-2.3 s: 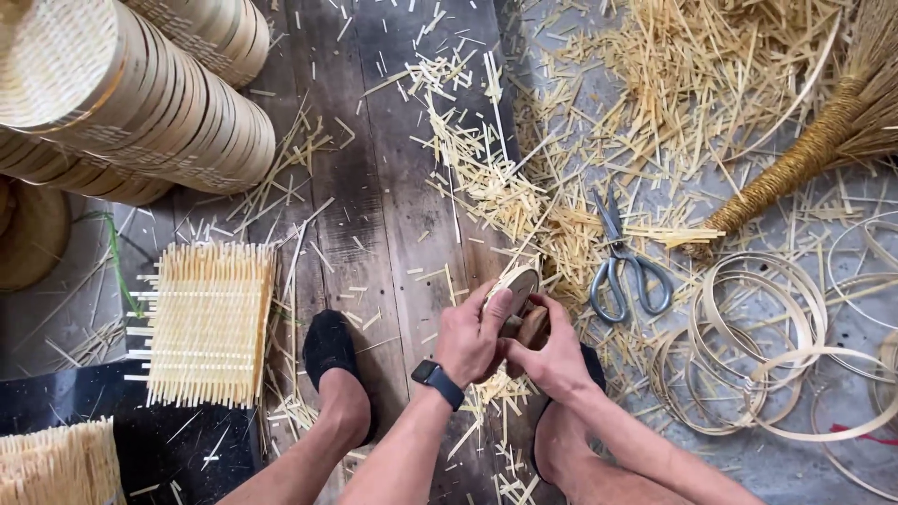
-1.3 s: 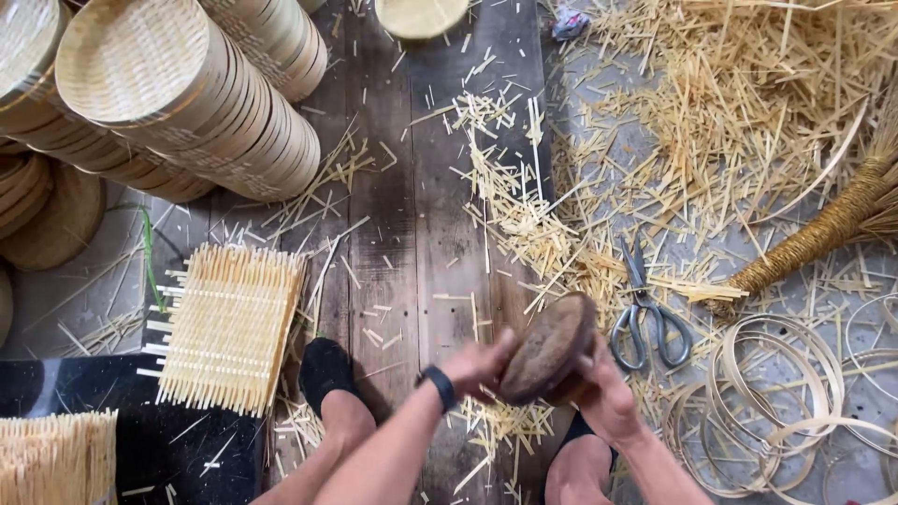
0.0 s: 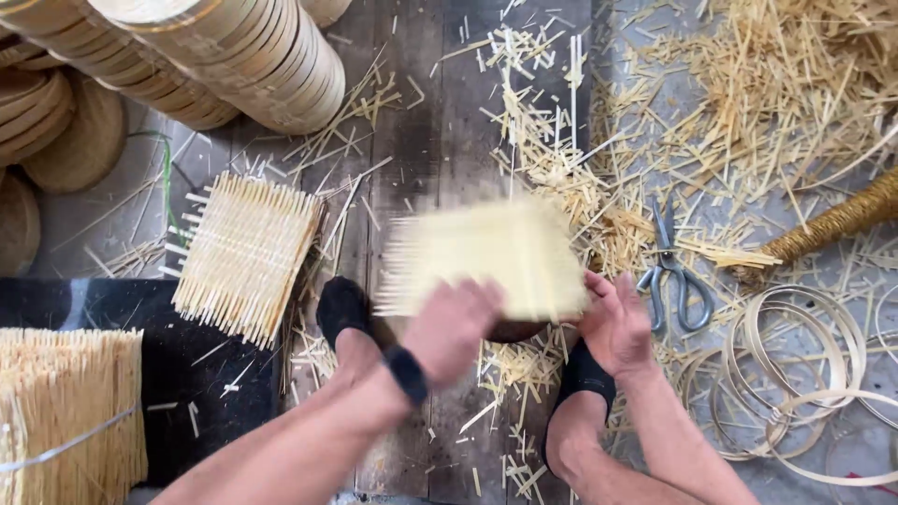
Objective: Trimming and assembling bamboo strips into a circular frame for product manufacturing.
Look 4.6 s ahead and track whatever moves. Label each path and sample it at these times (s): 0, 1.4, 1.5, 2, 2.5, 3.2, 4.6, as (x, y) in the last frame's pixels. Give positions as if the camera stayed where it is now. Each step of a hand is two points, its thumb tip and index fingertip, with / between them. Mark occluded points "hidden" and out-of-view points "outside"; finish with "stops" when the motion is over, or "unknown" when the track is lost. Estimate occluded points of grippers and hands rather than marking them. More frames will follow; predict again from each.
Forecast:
woven bamboo mat: (484, 262) (531, 279) stops
thin bamboo hoop: hidden outside (828, 303) (685, 409) (673, 473) (574, 332) (519, 273)
left hand: (471, 313)/(496, 291) (428, 232)/(380, 204) (472, 219)/(447, 189) (607, 294)/(605, 320) (565, 258)/(585, 349) (526, 239)/(524, 272) (465, 264)/(458, 254)
right hand: (626, 275)/(572, 272) (860, 366)/(861, 362) (873, 349)/(863, 338) (709, 359)/(754, 284) (614, 370)/(595, 354) (684, 265)/(662, 304) (577, 277)/(584, 270)

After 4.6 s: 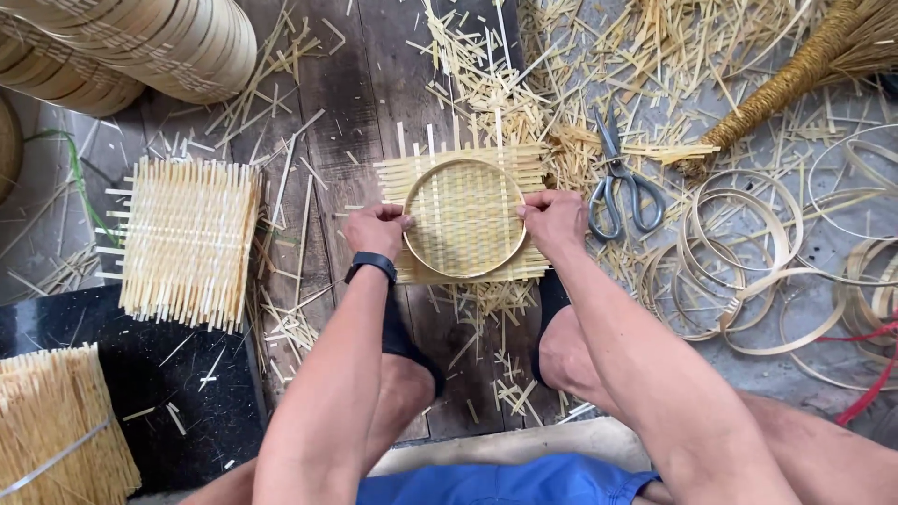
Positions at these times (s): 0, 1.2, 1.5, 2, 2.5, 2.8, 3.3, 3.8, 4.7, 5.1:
round wooden mold with knob: hidden hidden hidden hidden hidden hidden hidden (457, 167) (483, 204) (485, 204)
woven bamboo mat: (463, 215) (463, 215) (483, 211) (485, 216) (482, 213) (471, 208) (468, 218) (495, 150) (549, 200) (506, 150)
thin bamboo hoop: (464, 217) (476, 213) (485, 218) (485, 226) (480, 222) (472, 217) (468, 226) (476, 163) (481, 206) (485, 206)
large metal scissors: (619, 178) (619, 178) (619, 178) (619, 178) (619, 178) (619, 178) (619, 178) (619, 178) (614, 233) (604, 290)
left hand: (408, 220)/(399, 211) (446, 168)/(440, 147) (466, 162)/(469, 153) (465, 169)/(468, 163) (460, 163)/(461, 160) (460, 162)/(462, 159) (453, 161)/(451, 166) (461, 227)/(484, 202) (509, 211)/(491, 158) (521, 190)/(465, 150)
right hand: (522, 210)/(528, 202) (470, 264)/(474, 291) (475, 273)/(477, 292) (483, 275)/(479, 296) (478, 272)/(487, 275) (472, 165)/(479, 144) (487, 149)/(480, 151) (667, 228)/(664, 225) (592, 249)/(610, 258) (597, 289)/(618, 269)

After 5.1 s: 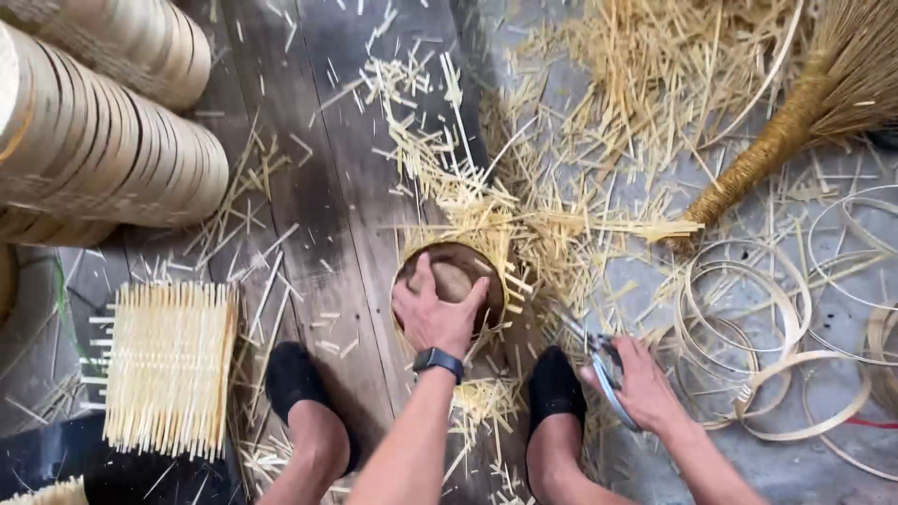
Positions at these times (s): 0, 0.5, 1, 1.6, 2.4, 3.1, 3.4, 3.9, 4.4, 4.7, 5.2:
round wooden mold with knob: (449, 289) (461, 284) (463, 287) (466, 295) (452, 299) (445, 297) (455, 301) (447, 307) (449, 302) (455, 303) (461, 305)
woven bamboo mat: (456, 241) (460, 235) (459, 236) (465, 298) (452, 300) (442, 299) (452, 301) (444, 306) (448, 301) (454, 302) (460, 305)
large metal scissors: (595, 358) (569, 296) (564, 276) (534, 266) (526, 272) (534, 270) (517, 267) (520, 268) (529, 271) (520, 265) (527, 267)
left hand: (484, 271)/(423, 238) (493, 302)/(428, 252) (488, 321)/(445, 250) (469, 338)/(469, 256) (475, 331)/(457, 258) (470, 340)/(449, 262) (481, 333)/(458, 265) (455, 352)/(474, 278) (476, 337)/(456, 268) (482, 336)/(464, 272) (463, 352)/(484, 291)
right hand: (585, 359)/(609, 333) (586, 310)/(605, 299) (577, 283)/(594, 271) (552, 275)/(567, 257) (537, 280)/(564, 263) (564, 272)/(574, 268) (535, 275)/(555, 260) (547, 274)/(560, 261) (560, 273)/(575, 263) (531, 281)/(561, 253) (549, 278)/(570, 261)

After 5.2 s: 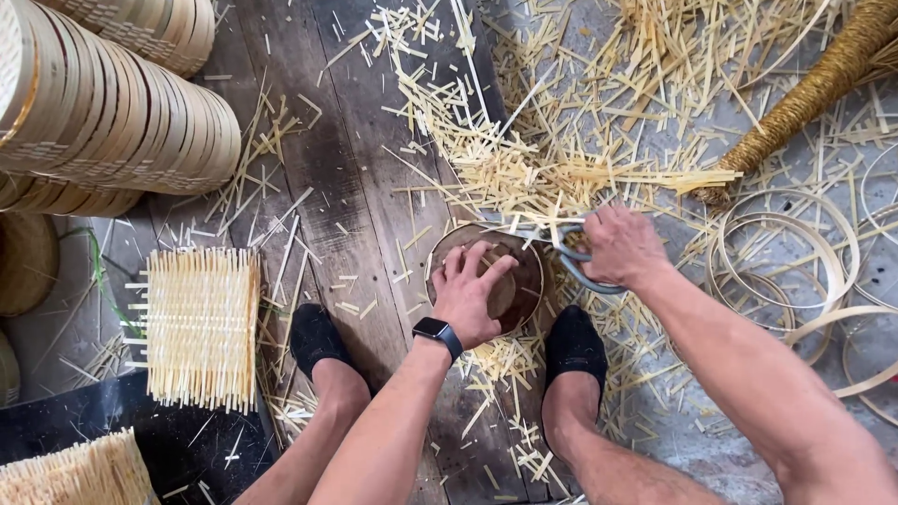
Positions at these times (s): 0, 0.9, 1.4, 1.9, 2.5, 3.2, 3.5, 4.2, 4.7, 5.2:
round wooden mold with knob: (488, 281) (511, 280) (497, 281) (492, 281) (501, 316) (519, 316) (520, 301) (444, 300) (436, 296) (439, 294)
woven bamboo mat: (487, 281) (507, 281) (495, 283) (492, 282) (476, 288) (413, 305) (412, 282) hidden hidden hidden
thin bamboo hoop: (487, 281) (507, 281) (495, 283) (492, 282) (484, 288) (413, 305) (412, 282) hidden hidden hidden
large metal scissors: (556, 241) (619, 212) stops
woven bamboo mat: (202, 328) (202, 328) (202, 328) (202, 328) (202, 328) (202, 328) (202, 328) (202, 328) (190, 328) (173, 323)
left hand: (490, 328)/(511, 266) (527, 226)/(513, 217) (444, 277)/(443, 277) (471, 313)/(472, 308) (488, 317)/(478, 293) (362, 317)/(356, 306) (366, 301)/(370, 298) (411, 284)/(402, 267) (250, 341)/(214, 331) (238, 339)/(204, 327)
right hand: (580, 253)/(603, 234) (551, 264)/(558, 266) (548, 288)/(557, 285) (541, 305)/(535, 305) (501, 329)/(533, 274) (575, 311)/(547, 280) (585, 305)/(554, 272) (505, 288)/(495, 284) (505, 303)/(496, 301) (517, 300)/(510, 299)

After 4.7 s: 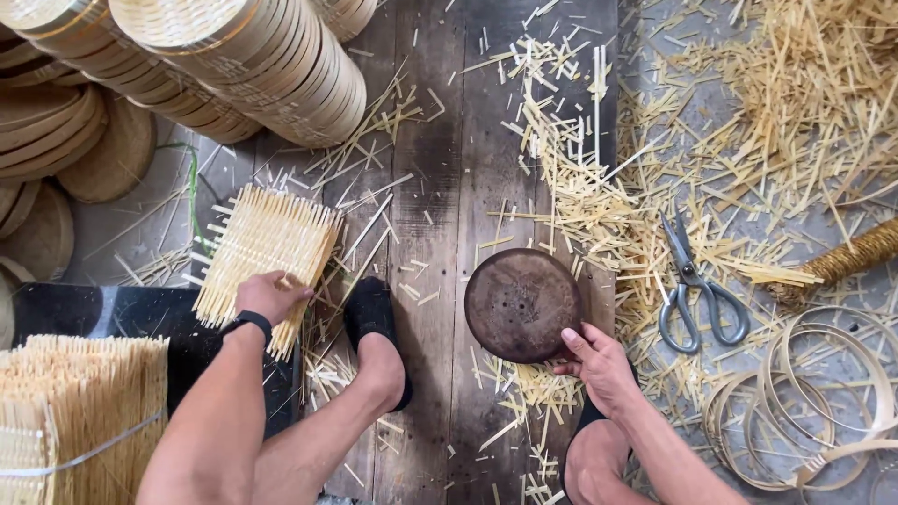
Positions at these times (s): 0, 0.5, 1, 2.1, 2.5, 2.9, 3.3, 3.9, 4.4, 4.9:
woven bamboo mat: (267, 265) (261, 254) (472, 227) (535, 293) stops
thin bamboo hoop: hidden hidden hidden (868, 382) (777, 306) (666, 426) (628, 447) (564, 331) (540, 282) (539, 291)
left hand: (312, 295)/(280, 275) (309, 288)/(280, 268) (440, 333)/(452, 301) (453, 281)/(419, 260) (567, 254)/(565, 218) (601, 291)/(616, 310) (533, 257)/(539, 336) (505, 243)/(500, 272) (471, 243)/(468, 242) (482, 272)/(477, 266)
right hand: (570, 334)/(558, 330) (580, 335)/(569, 333) (641, 294)/(591, 290) (805, 392)/(825, 393) outside/(871, 341) (637, 354)/(648, 314) (584, 356)/(582, 348) (662, 275)/(645, 313) (608, 283)/(618, 271) (599, 292)/(606, 281)

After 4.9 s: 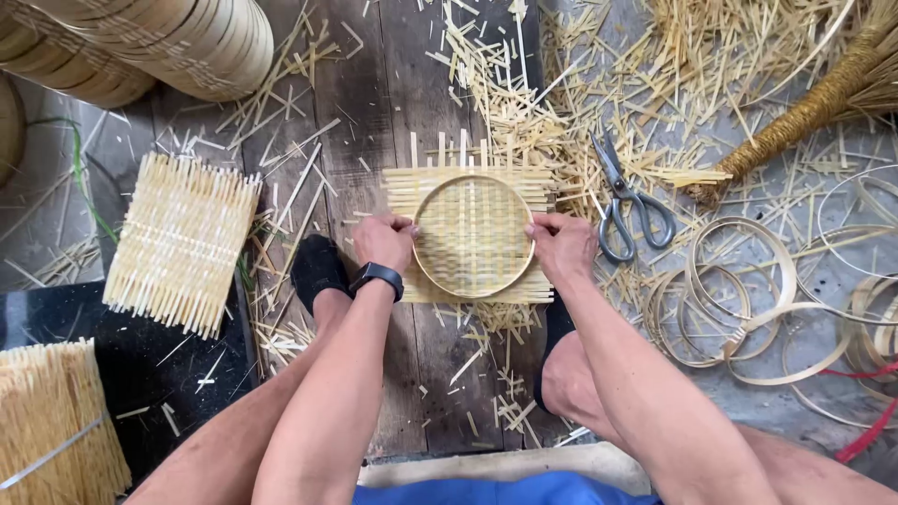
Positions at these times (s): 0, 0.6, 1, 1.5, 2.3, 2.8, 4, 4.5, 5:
round wooden mold with knob: (475, 241) (475, 241) (475, 241) (475, 241) (475, 241) (475, 241) (475, 241) (499, 230) (499, 233)
large metal scissors: (626, 198) (626, 198) (626, 198) (626, 198) (626, 198) (626, 198) (614, 206) (610, 235) (577, 257)
woven bamboo mat: (470, 233) (470, 233) (470, 233) (470, 233) (484, 229) (470, 230) (429, 210) (441, 210) (451, 220)
thin bamboo hoop: (473, 236) (474, 237) (476, 236) (478, 231) (484, 240) (471, 237) hidden (496, 236) (495, 238)
left hand: (413, 225)/(406, 219) (414, 231)/(409, 226) (416, 232)/(411, 228) (472, 181)/(469, 159) (472, 176)/(469, 173) (464, 181)/(464, 178) (483, 284)/(486, 255) (522, 263)/(512, 191) (535, 264)/(490, 203)
right hand: (530, 227)/(535, 215) (527, 224)/(535, 218) (530, 228)/(538, 223) (493, 266)/(492, 293) (479, 291)/(471, 312) (481, 186)/(482, 174) (625, 248)/(647, 227) (618, 275)/(618, 263) (582, 271)/(618, 251)

